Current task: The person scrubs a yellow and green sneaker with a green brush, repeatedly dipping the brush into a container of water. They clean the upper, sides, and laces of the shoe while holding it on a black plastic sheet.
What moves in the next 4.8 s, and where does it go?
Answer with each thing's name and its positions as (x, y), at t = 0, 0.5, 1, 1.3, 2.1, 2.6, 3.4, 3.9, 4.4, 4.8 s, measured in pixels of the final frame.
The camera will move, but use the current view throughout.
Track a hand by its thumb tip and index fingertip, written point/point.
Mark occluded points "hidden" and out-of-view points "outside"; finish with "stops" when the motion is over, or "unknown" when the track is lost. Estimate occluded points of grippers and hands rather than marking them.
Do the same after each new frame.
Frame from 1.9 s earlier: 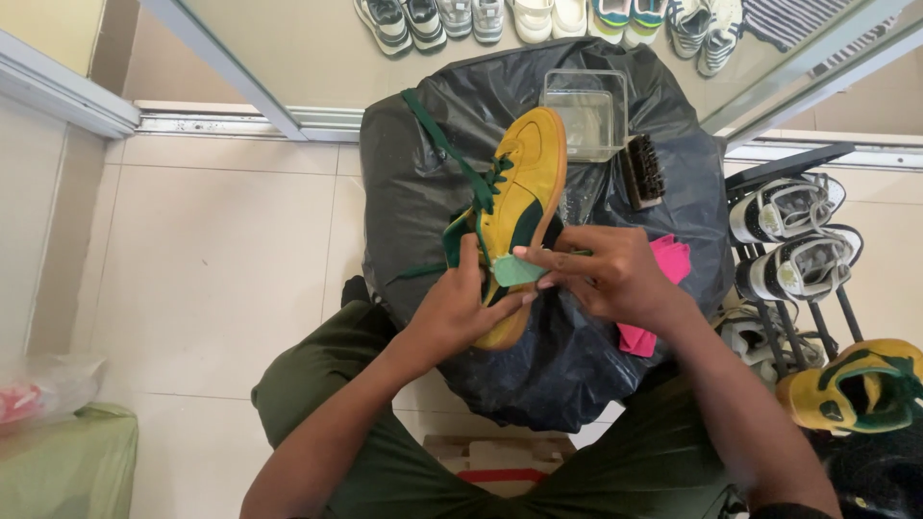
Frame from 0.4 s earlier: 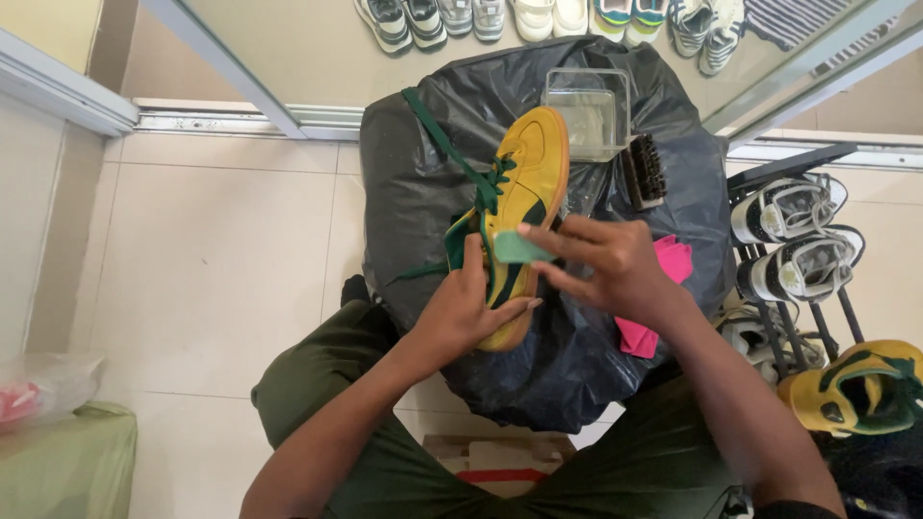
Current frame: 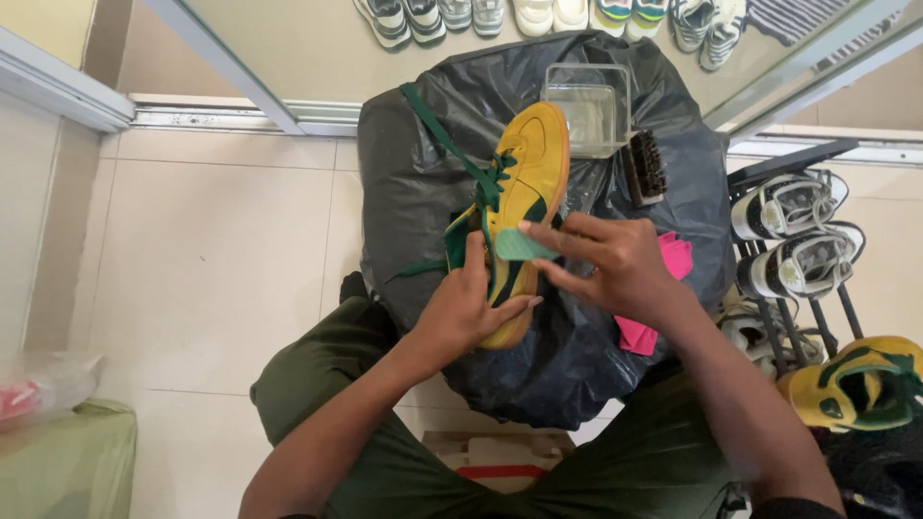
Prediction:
green scrubbing brush: (537, 247) (534, 272) (533, 296) (533, 240) (535, 275) (538, 251) (548, 297) stops
left hand: (534, 298)/(482, 225) (538, 301)/(493, 222) (534, 303)/(492, 221) (535, 303)/(490, 224) (531, 313)/(485, 227) (518, 338)/(493, 246) (524, 320)/(508, 205) stops
right hand: (539, 262)/(521, 232) (536, 280)/(520, 255) (535, 303)/(518, 282) (535, 261)/(521, 230) (539, 286)/(522, 263) (540, 266)/(525, 233) (549, 307)/(530, 282) stops

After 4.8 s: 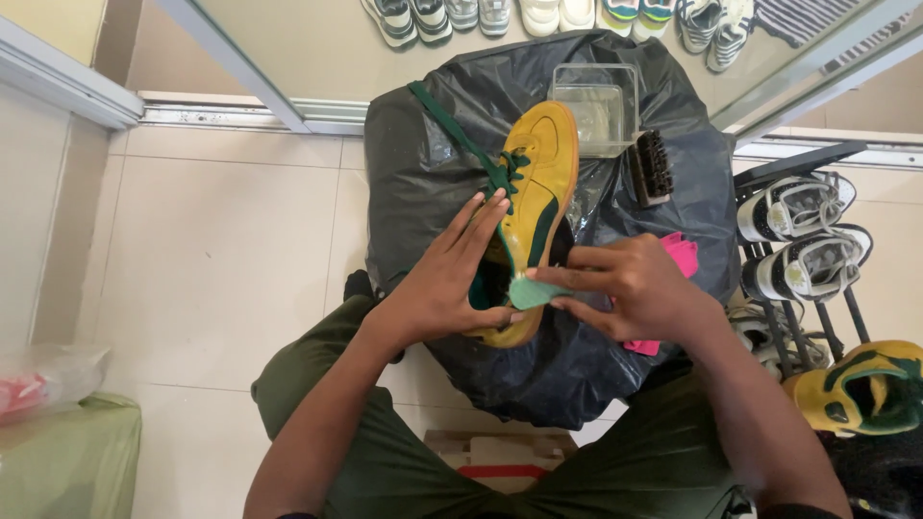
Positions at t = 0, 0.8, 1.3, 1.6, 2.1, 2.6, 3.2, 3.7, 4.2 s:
green scrubbing brush: (551, 294) (546, 250) (546, 258) (550, 273) (550, 273) (544, 257) (566, 190) (575, 197) (564, 227)
right hand: (554, 301)/(533, 275) (548, 268)/(537, 236) (549, 274)/(535, 247) (553, 285)/(540, 257) (555, 285)/(542, 259) (547, 270)/(529, 240) (558, 210)/(561, 176) (576, 215)/(571, 182) (561, 241)/(549, 212)

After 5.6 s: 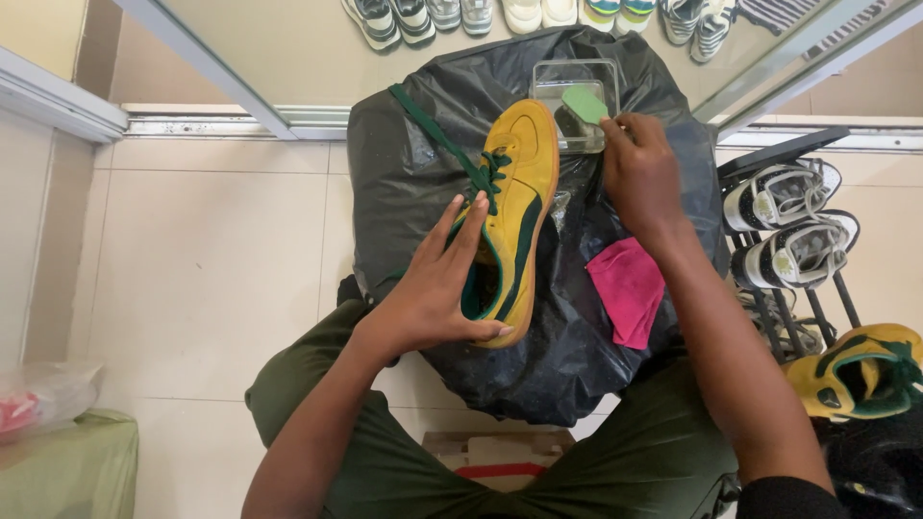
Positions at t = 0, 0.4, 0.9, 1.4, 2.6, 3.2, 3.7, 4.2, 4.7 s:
green scrubbing brush: (597, 114) (604, 108) (563, 193) (573, 184) (570, 175) (567, 179) (577, 208) (574, 225) (575, 212)
right hand: (608, 134)/(603, 119) (618, 134)/(613, 117) (571, 203)/(570, 177) (577, 194)/(583, 183) (578, 179)/(579, 171) (574, 186)/(576, 173) (584, 217)/(580, 188) (580, 234)/(580, 211) (582, 222)/(588, 209)

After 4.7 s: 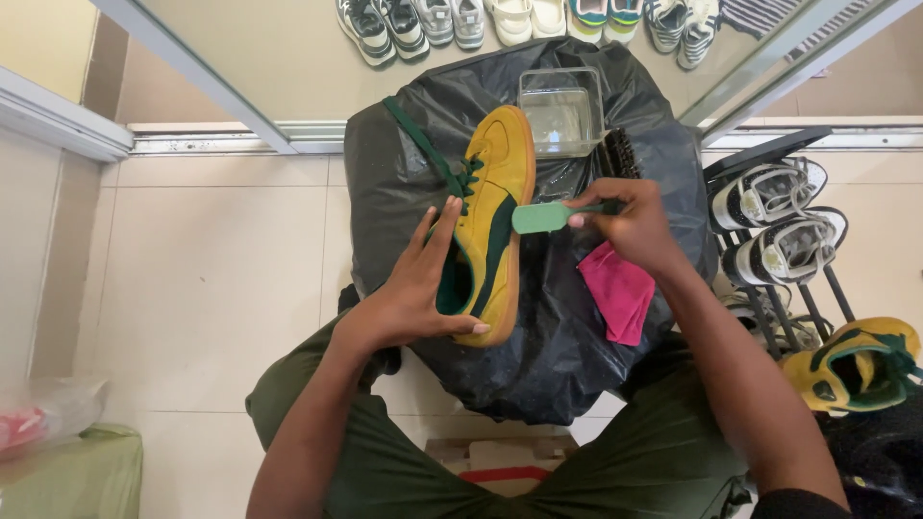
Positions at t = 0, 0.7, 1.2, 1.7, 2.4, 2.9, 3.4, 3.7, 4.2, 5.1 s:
green scrubbing brush: (561, 215) (549, 237) (544, 264) (532, 295) (592, 107) (580, 121) (597, 118) (577, 172) (547, 208) (546, 217)
left hand: (485, 331)/(454, 203) (484, 331)/(454, 205) (487, 329)/(457, 205) (487, 328)/(455, 205) (492, 333)/(461, 210) (494, 330)/(465, 208) (495, 328)/(469, 212) (493, 322)/(466, 214) (492, 309)/(467, 217) (491, 276)/(459, 217)
right hand: (567, 224)/(573, 212) (557, 241)/(561, 232) (550, 268)/(553, 257) (540, 294)/(542, 287) (598, 142)/(597, 120) (588, 139)/(583, 129) (610, 150)/(610, 125) (583, 187)/(588, 169) (558, 217)/(551, 199) (557, 225)/(549, 207)

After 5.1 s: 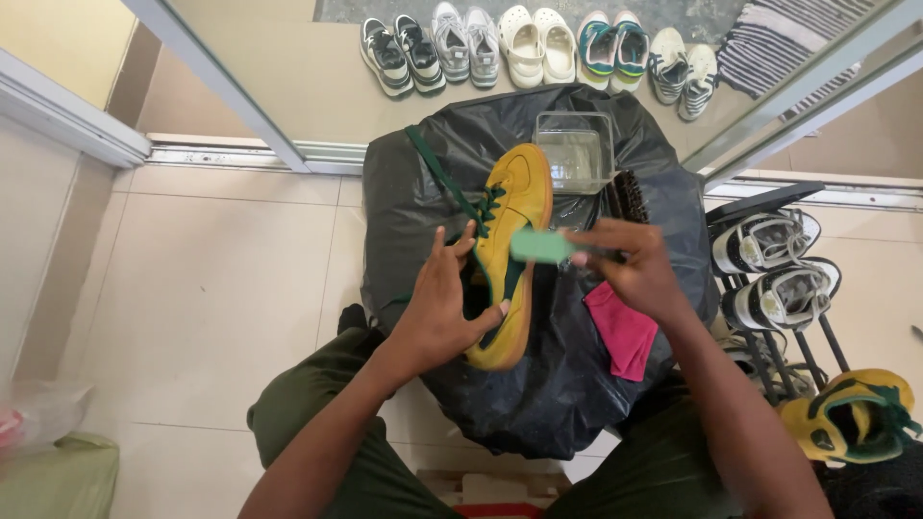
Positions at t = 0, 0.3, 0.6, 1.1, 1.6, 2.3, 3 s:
green scrubbing brush: (561, 249) (565, 245) (555, 243) (564, 264) (552, 294) stops
left hand: (505, 304)/(477, 244) (500, 301)/(474, 245) (493, 285)/(462, 236) (491, 287)/(462, 229) (496, 288)/(471, 231) (494, 281)/(469, 226) (493, 276)/(466, 224)
right hand: (571, 257)/(565, 240) (569, 255)/(567, 239) (562, 254)/(560, 238) (570, 269)/(568, 258) (559, 297)/(557, 285) (557, 298)/(558, 289) (559, 303)/(561, 293)

